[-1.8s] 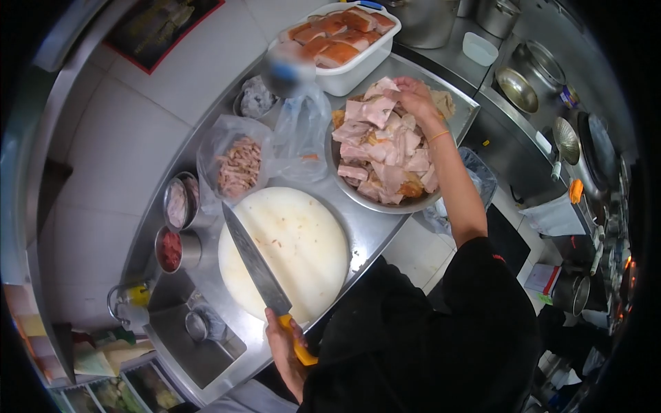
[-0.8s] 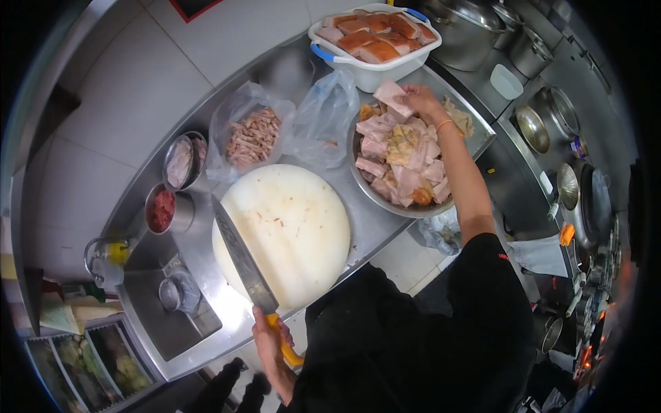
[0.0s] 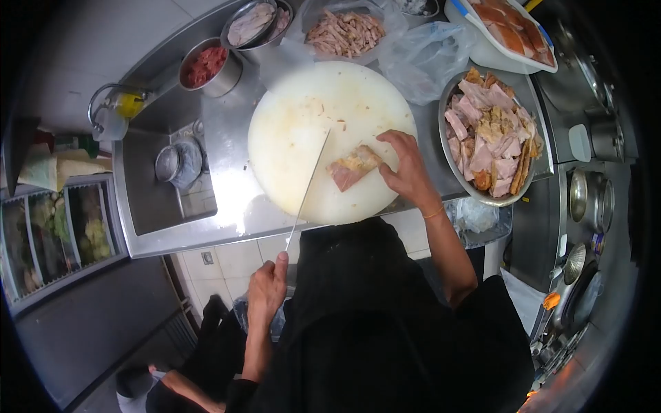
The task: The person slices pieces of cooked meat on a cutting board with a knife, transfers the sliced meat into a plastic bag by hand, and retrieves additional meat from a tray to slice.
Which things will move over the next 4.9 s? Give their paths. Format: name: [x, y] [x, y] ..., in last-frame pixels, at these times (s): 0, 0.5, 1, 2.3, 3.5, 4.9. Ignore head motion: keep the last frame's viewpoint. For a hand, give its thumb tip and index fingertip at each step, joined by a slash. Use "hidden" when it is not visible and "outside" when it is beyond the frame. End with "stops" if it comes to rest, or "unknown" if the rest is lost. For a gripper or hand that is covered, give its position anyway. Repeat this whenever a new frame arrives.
large knife with yellow handle: [306, 198] [300, 209] [310, 221] [319, 216] [319, 216] [329, 212]
piece of cooked meat: [354, 167] [337, 180] [336, 187] [337, 183] [336, 185] [347, 184]
left hand: [281, 251]/[280, 280] [281, 259]/[284, 286] [286, 278]/[287, 299] [298, 273]/[297, 288] [296, 271]/[294, 292] [312, 265]/[307, 286]
right hand: [384, 165]/[379, 140] [339, 181]/[340, 164] [331, 184]/[334, 173] [339, 181]/[339, 174] [345, 178]/[344, 169] [348, 184]/[349, 176]

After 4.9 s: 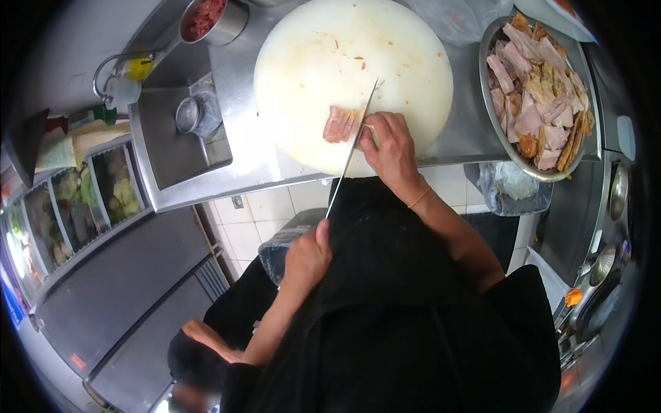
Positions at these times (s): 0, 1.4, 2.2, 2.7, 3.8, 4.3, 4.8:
large knife with yellow handle: [347, 162] [361, 153] [367, 149] [335, 166] [341, 158] [331, 174] [347, 177]
piece of cooked meat: [366, 131] [373, 136] [381, 138] [374, 133] [375, 136] [370, 130] [378, 143]
left hand: [323, 222]/[319, 244] [330, 211]/[324, 232] [337, 208]/[332, 231] [304, 228]/[308, 247] [307, 219]/[308, 239] [298, 237]/[302, 257] [309, 238]/[307, 259]
right hand: [367, 131]/[367, 123] [375, 137]/[378, 128] [383, 141]/[384, 132] [369, 136]/[368, 118] [368, 135]/[369, 123] [371, 130]/[367, 115] [388, 149]/[386, 132]

